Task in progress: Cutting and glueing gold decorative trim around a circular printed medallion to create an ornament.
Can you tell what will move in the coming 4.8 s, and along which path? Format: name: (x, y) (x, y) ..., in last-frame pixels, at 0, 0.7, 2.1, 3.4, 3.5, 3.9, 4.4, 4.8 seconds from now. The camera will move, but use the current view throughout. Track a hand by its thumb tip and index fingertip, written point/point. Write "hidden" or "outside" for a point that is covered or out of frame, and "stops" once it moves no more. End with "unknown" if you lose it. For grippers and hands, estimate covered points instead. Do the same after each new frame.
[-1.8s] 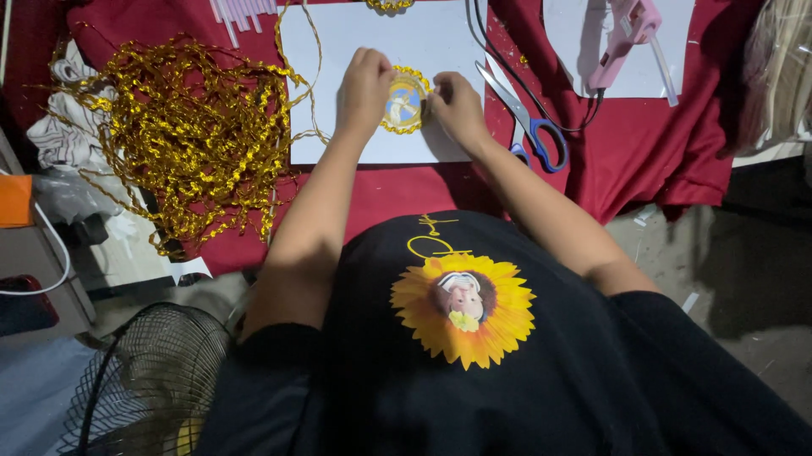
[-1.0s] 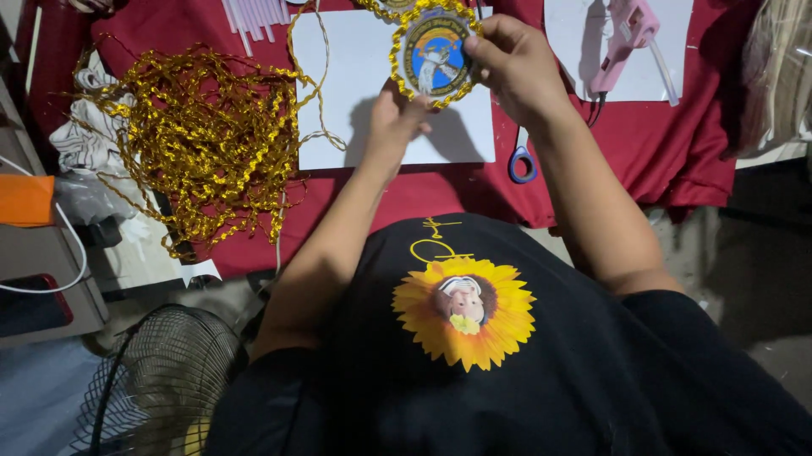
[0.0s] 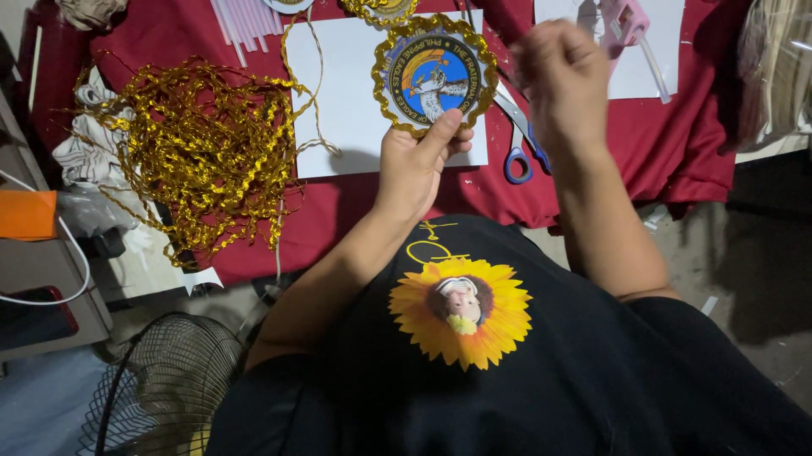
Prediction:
gold-trimmed round eagle medallion: (435, 76) (428, 79) (394, 64) (420, 61) (419, 62) (420, 63) (445, 109) (466, 210)
blue-handled scissors: (520, 123) (520, 123) (527, 125) (491, 145) (494, 145) (489, 147) (518, 133) (544, 208)
left hand: (449, 117)/(454, 110) (446, 120)/(450, 111) (420, 99)/(417, 83) (448, 102)/(444, 81) (447, 102)/(443, 78) (449, 104)/(444, 78) (448, 114)/(445, 99) (438, 171)/(443, 158)
right hand: (534, 32)/(525, 50) (556, 44)/(549, 75) (533, 162)/(546, 146) (491, 216)/(475, 182) (498, 216)/(475, 179) (498, 229)/(470, 180) (532, 202)/(490, 172) (581, 279)/(512, 201)

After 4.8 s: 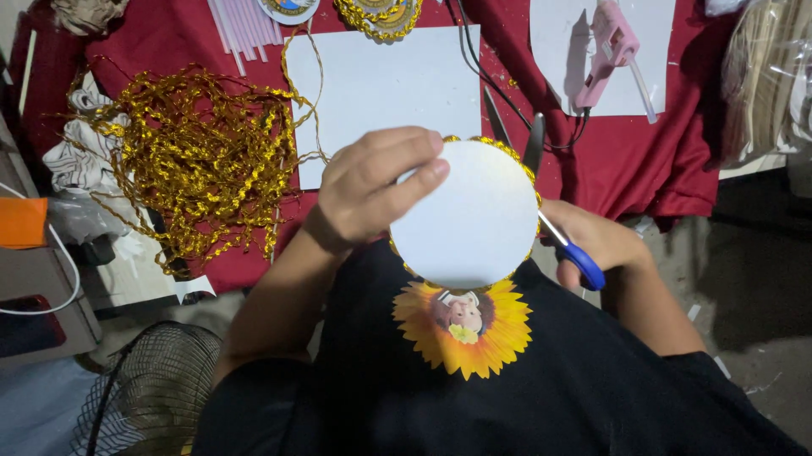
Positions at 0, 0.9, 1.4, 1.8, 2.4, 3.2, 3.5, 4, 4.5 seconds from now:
gold-trimmed round eagle medallion: (464, 213) (456, 203) (451, 201) (433, 128) (428, 128) (437, 131) (437, 134) (452, 171) (461, 135)
blue-handled scissors: (539, 213) (534, 189) (542, 127) (529, 102) (488, 178) (502, 162) (520, 142) (560, 90) (566, 76)
left hand: (437, 174)/(443, 161) (442, 164)/(449, 152) (434, 166)/(444, 153) (394, 137)/(384, 91) (407, 138)/(392, 97) (418, 143)/(404, 98) (417, 153)/(407, 117) (456, 206)/(478, 198) (360, 144)/(356, 152)
right hand: (573, 283)/(506, 207) (591, 272)/(527, 222) (518, 209)/(505, 160) (479, 134)/(503, 109) (508, 266)/(467, 195) (514, 250)/(492, 196) (511, 217)/(504, 186) (521, 147)/(526, 110) (520, 121)/(537, 93)

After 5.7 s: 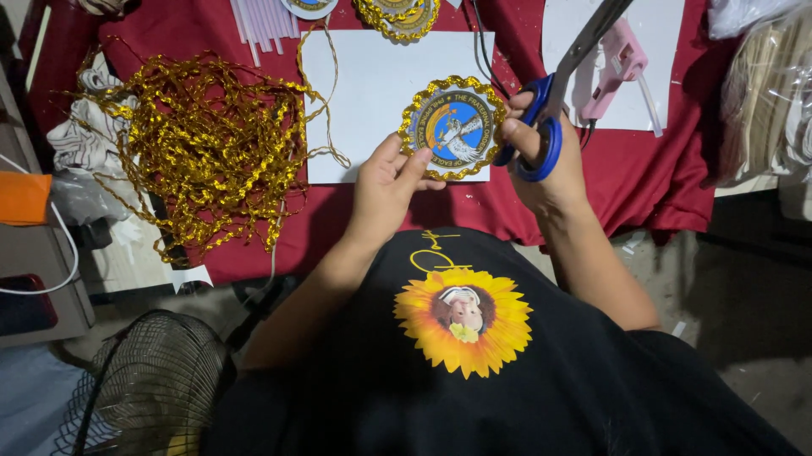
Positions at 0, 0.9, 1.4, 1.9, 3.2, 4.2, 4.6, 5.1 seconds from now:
gold-trimmed round eagle medallion: (454, 128) (431, 116) (414, 104) (419, 21) (377, 6) stops
blue-handled scissors: (558, 86) (520, 137) stops
left hand: (425, 152)/(431, 134) (404, 136)/(412, 125) (399, 130)/(406, 120) (357, 132)/(363, 139) (411, 191)/(406, 171) (411, 194)/(409, 170) (412, 194)/(411, 169) (416, 201)/(413, 187)
right hand: (509, 125)/(516, 102) (520, 174)/(538, 146) (467, 100)/(467, 98) (469, 8)/(468, 28) (400, 166)/(386, 131) (427, 99)/(424, 88) (426, 84)/(428, 78) (388, 169)/(375, 153)

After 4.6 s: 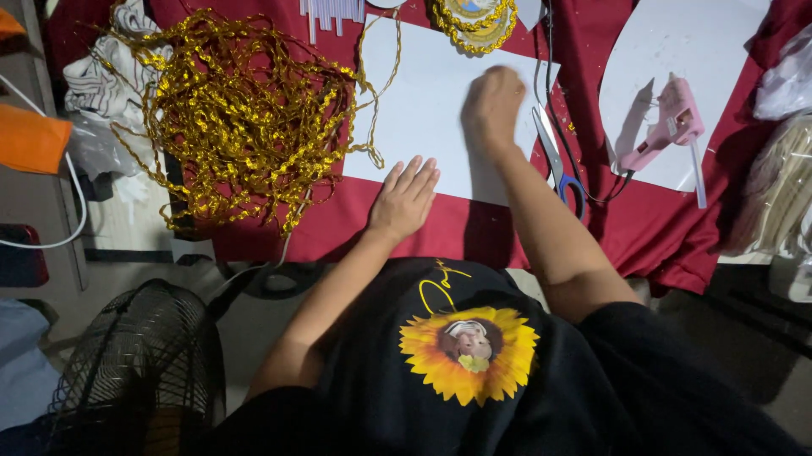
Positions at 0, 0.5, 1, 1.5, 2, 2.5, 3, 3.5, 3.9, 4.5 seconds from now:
strand of gold trim: (377, 104) (377, 104) (377, 104) (377, 104) (377, 104) (377, 104) (377, 104) (377, 104) (374, 84) (423, 135)
left hand: (433, 195)/(437, 169) (432, 201)/(431, 186) (438, 197)/(440, 171) (438, 197)/(438, 174) (437, 193)/(439, 169) (435, 193)/(438, 168) (437, 187)/(442, 168) (351, 12)/(358, 36) (361, 20)/(355, 18) (465, 147)/(470, 132)
right hand: (471, 86)/(475, 81) (415, 166)/(406, 146) (440, 110)/(442, 102) (445, 160)/(440, 141) (448, 169)/(441, 142) (464, 120)/(463, 107) (516, 51)/(524, 60) (469, 143)/(468, 135) (572, 114)/(567, 119) (470, 100)/(452, 102)

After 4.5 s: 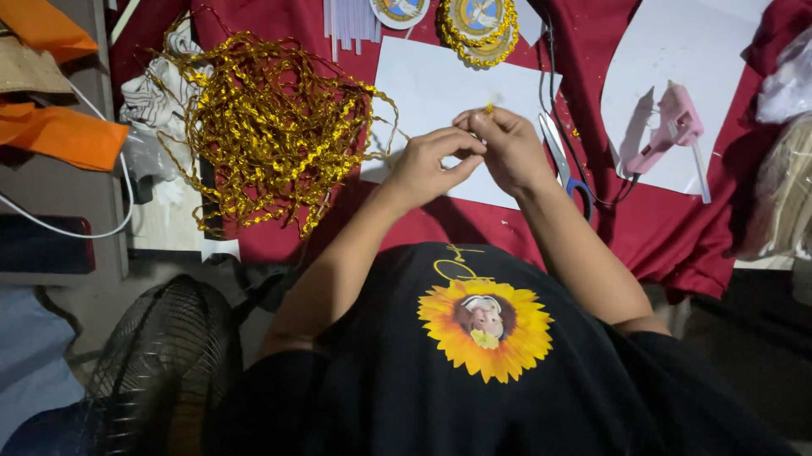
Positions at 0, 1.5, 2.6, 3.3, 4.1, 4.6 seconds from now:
blue-handled scissors: (561, 170) (560, 169) (508, 206) (505, 203) (553, 224) (543, 223)
strand of gold trim: (438, 142) (426, 148) (435, 163) (431, 165) (444, 168) (447, 170)
left hand: (476, 159)/(479, 146) (464, 138)/(473, 139) (488, 161)/(487, 161) (486, 163)/(484, 165) (539, 173)/(529, 178) (541, 175)/(533, 179)
right hand: (479, 119)/(462, 122) (545, 195)/(561, 179) (523, 285)/(489, 230) (514, 277)/(498, 237) (540, 280)/(527, 251) (525, 272)/(523, 251)

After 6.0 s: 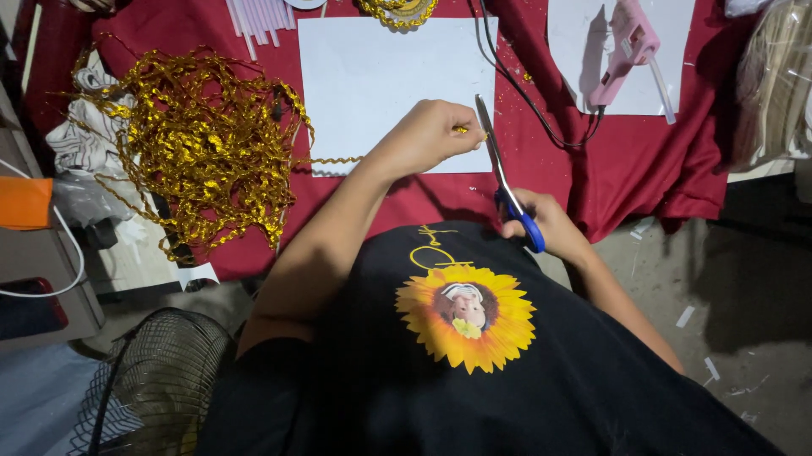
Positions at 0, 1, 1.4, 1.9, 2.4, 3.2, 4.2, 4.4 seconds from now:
blue-handled scissors: (500, 180) (501, 174) (546, 87) (529, 67) (479, 135) (468, 142) (535, 127) (535, 116)
strand of gold trim: (365, 158) (358, 159) (368, 149) (368, 144) (360, 134) (367, 136) (249, 104) hidden
left hand: (481, 138)/(472, 141) (474, 132)/(470, 138) (468, 149)/(475, 125) (459, 134)/(447, 104) (452, 103)/(448, 96) (462, 94)/(454, 96) (248, 81)/(241, 83) (357, 129)/(357, 125)
right hand: (502, 234)/(505, 216) (495, 226)/(505, 212) (509, 147)/(502, 123) (474, 123)/(486, 100) (468, 236)/(450, 162) (458, 222)/(450, 185) (523, 174)/(552, 143) (544, 153)/(567, 145)

